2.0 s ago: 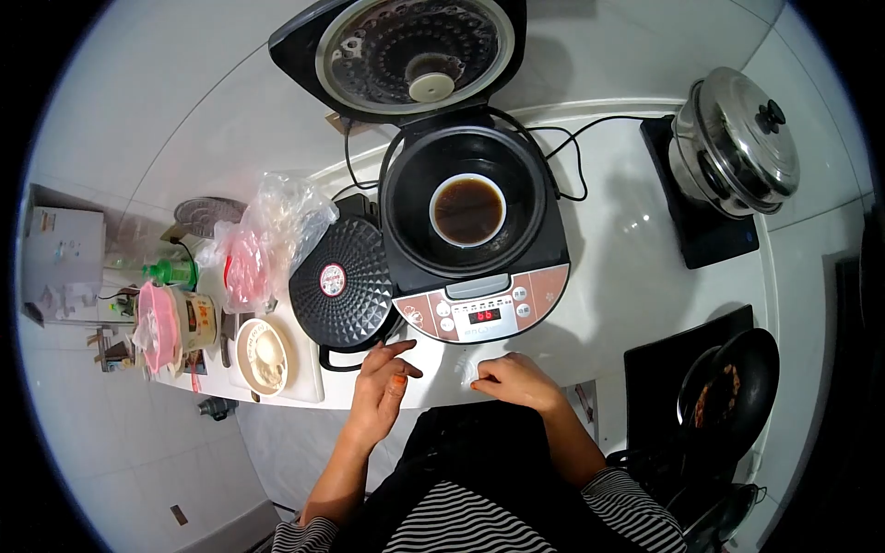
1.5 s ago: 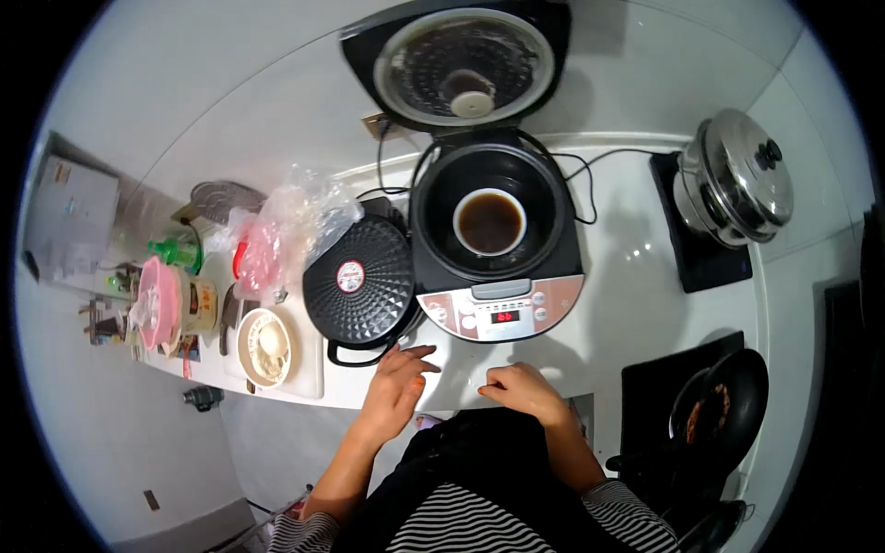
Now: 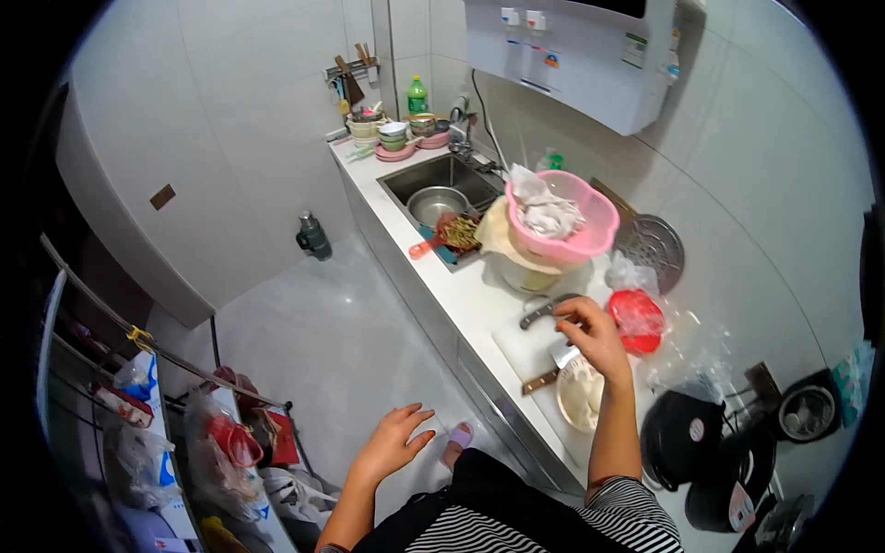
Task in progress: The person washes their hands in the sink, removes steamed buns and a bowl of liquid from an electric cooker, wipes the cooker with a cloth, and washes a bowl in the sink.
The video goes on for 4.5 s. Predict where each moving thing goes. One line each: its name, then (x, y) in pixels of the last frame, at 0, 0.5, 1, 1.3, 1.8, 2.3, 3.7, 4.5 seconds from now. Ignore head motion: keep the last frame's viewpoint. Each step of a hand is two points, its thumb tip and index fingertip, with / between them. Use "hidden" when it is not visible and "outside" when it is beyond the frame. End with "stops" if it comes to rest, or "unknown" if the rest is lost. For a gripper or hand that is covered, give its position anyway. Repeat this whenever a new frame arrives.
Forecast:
green-grey dishcloth: (460, 106) (460, 106) (460, 106) (460, 106) (466, 101) hidden (432, 109) (396, 122)
left hand: (432, 435)/(433, 414) (408, 335)/(410, 317) (414, 235)/(420, 228) (417, 158)/(421, 151) (458, 103)/(459, 97) (468, 102)/(471, 94) (432, 85)/(433, 93) (401, 105)/(404, 112)
right hand: (562, 327)/(560, 316) (546, 215)/(548, 201) (542, 218)/(551, 200) (535, 204)/(547, 192) (530, 191)/(543, 184) (510, 208)/(522, 201) (450, 151)/(453, 145) (450, 93)/(464, 83)

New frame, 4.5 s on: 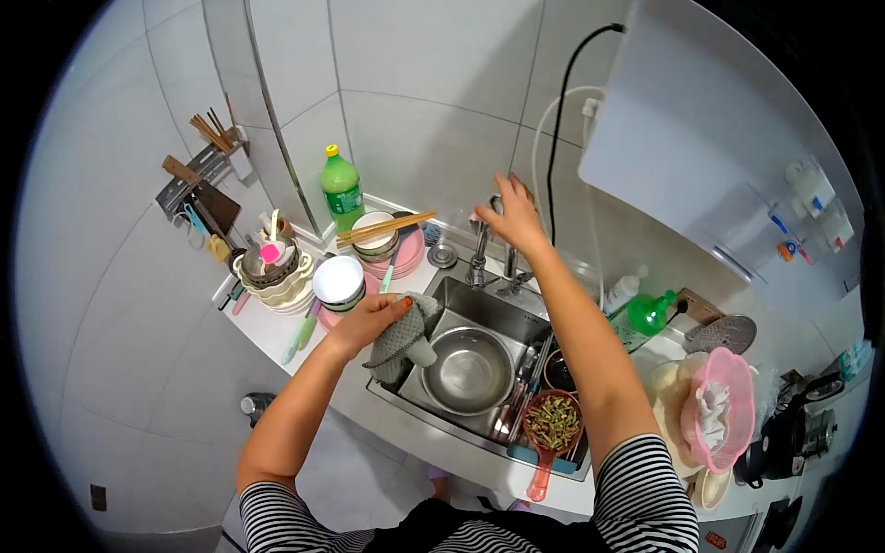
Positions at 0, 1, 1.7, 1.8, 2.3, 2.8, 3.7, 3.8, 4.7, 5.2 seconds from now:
green-grey dishcloth: (402, 336) (498, 233) (497, 217) (497, 217) (497, 217) (497, 217) hidden hidden hidden hidden
pink and grey cleaning cloth: (481, 220) (578, 429) (611, 474) (609, 489) outside outside outside (763, 548) (802, 484) (808, 466)
left hand: (408, 304)/(415, 312) (521, 217)/(524, 206) (567, 337)/(569, 334) (602, 455)/(616, 436) outside outside unknown
right hand: (480, 213)/(496, 176) (611, 407)/(607, 409) (647, 453)/(640, 452) (646, 468)/(639, 467) outside unknown

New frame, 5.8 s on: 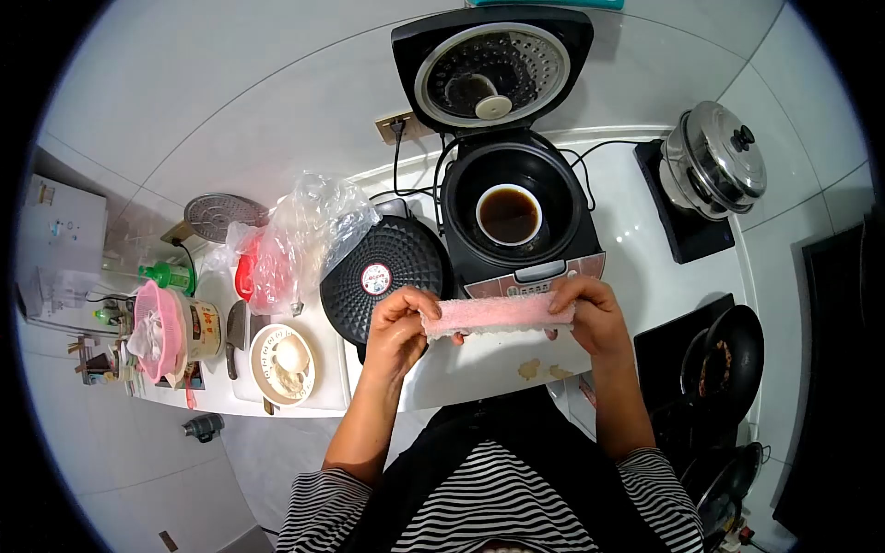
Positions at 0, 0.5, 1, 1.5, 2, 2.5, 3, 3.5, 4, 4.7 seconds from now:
pink and grey cleaning cloth: (498, 315) (501, 307) (513, 302) (511, 297) (528, 258) (520, 223) (517, 197) (515, 193) (517, 207) (517, 210)
left hand: (428, 316)/(429, 311) (463, 310)/(452, 286) (463, 306)/(459, 297) (462, 294)/(461, 294) (476, 260)/(479, 256) (470, 226)/(475, 225) (474, 200)/(471, 199) (480, 192)/(474, 184) (486, 202)/(483, 195) (487, 204)/(487, 202)
right hand: (565, 308)/(559, 307) (549, 304)/(554, 290) (561, 300)/(565, 293) (561, 298)/(567, 298) (583, 259)/(581, 254) (573, 220)/(571, 219) (559, 189)/(562, 182) (554, 185)/(554, 180) (547, 189)/(545, 190) (541, 191)/(539, 192)

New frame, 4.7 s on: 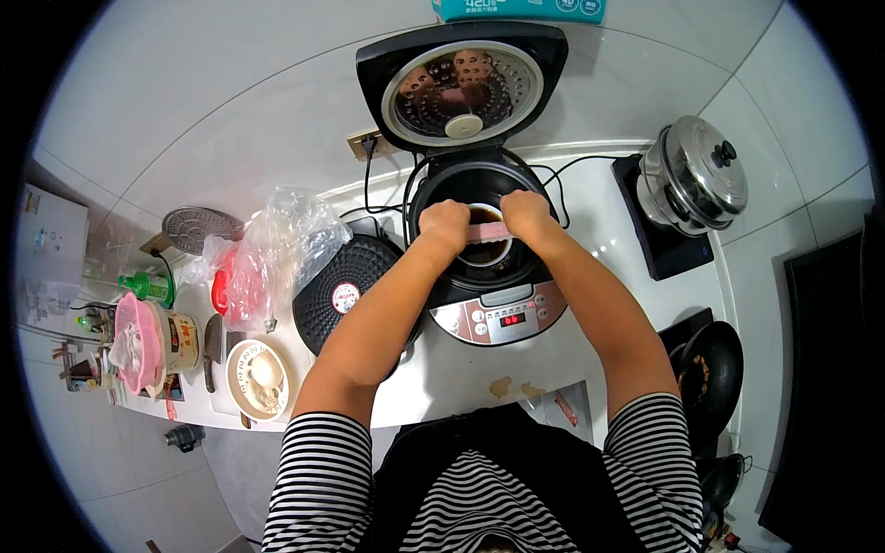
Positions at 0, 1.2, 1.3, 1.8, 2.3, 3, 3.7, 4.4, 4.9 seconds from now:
pink and grey cleaning cloth: (487, 231) (483, 230) (484, 231) (487, 235) (487, 234) (478, 202) (475, 238) (545, 317) (507, 322)
left hand: (456, 226)/(456, 223) (455, 227)/(452, 221) (458, 227)/(452, 221) (458, 230)/(459, 225) (458, 229)/(457, 225) (431, 210)/(430, 197) (417, 259)/(412, 256) (517, 371)/(529, 329) (505, 345)/(517, 326)
right hand: (511, 211)/(510, 211) (506, 212)/(504, 210) (507, 213)/(505, 211) (506, 215)/(503, 214) (508, 216)/(505, 214) (521, 195)/(523, 193) (545, 245)/(547, 240) (572, 291)/(581, 277) (544, 314)/(546, 298)

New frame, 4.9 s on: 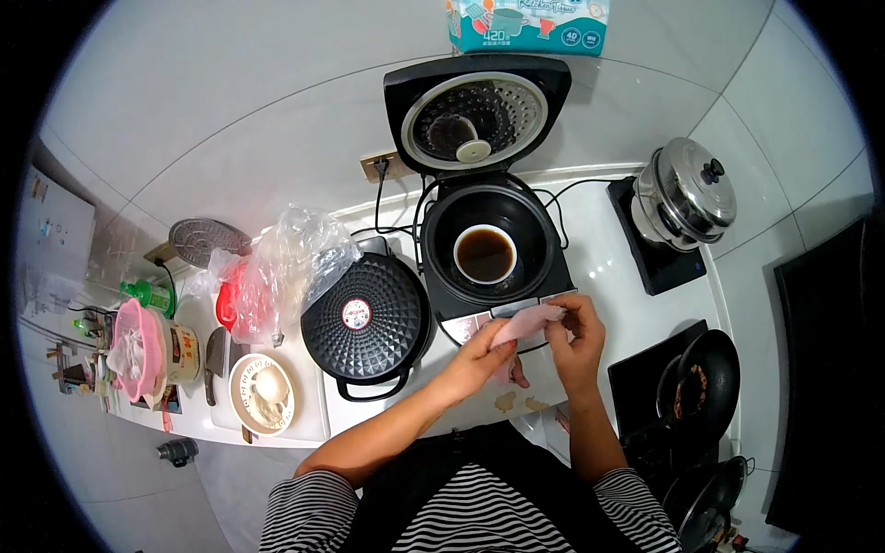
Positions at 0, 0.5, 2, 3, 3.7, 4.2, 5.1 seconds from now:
pink and grey cleaning cloth: (520, 329) (493, 330) (476, 312) (428, 265) (326, 287) (331, 267) (329, 284)
left hand: (518, 350)/(528, 333) (486, 325)/(498, 325) (485, 318)/(477, 315) (422, 268)/(435, 259) (331, 290)/(327, 278) (332, 278)/(324, 266) (463, 245)/(461, 240)
right hand: (553, 319)/(555, 305) (522, 336)/(528, 321) (493, 320)/(503, 312) (533, 248)/(534, 247) (540, 274)/(538, 274) (539, 283)/(539, 282) (527, 231)/(526, 230)

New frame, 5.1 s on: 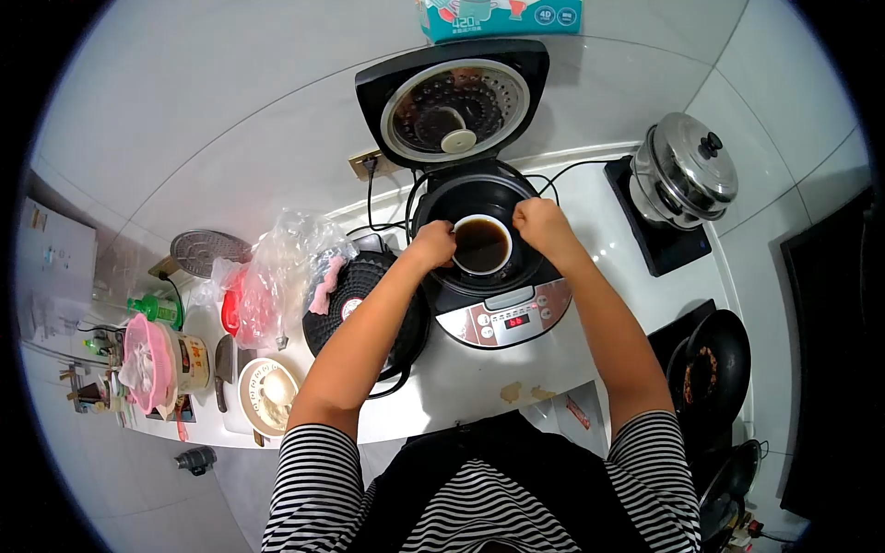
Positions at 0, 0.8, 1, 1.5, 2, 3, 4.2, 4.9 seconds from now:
left hand: (455, 237)/(454, 231) (461, 247)/(459, 258) (461, 249)/(455, 251) (459, 225)/(455, 222) (444, 238)/(436, 238) (435, 247)/(434, 231) (434, 257)/(432, 258) (387, 431)/(385, 398)
right hand: (519, 218)/(517, 218) (505, 231)/(507, 235) (505, 231)/(507, 237) (508, 200)/(510, 203) (538, 229)/(542, 227) (549, 247)/(552, 244) (553, 254)/(559, 256) (393, 404)/(398, 397)

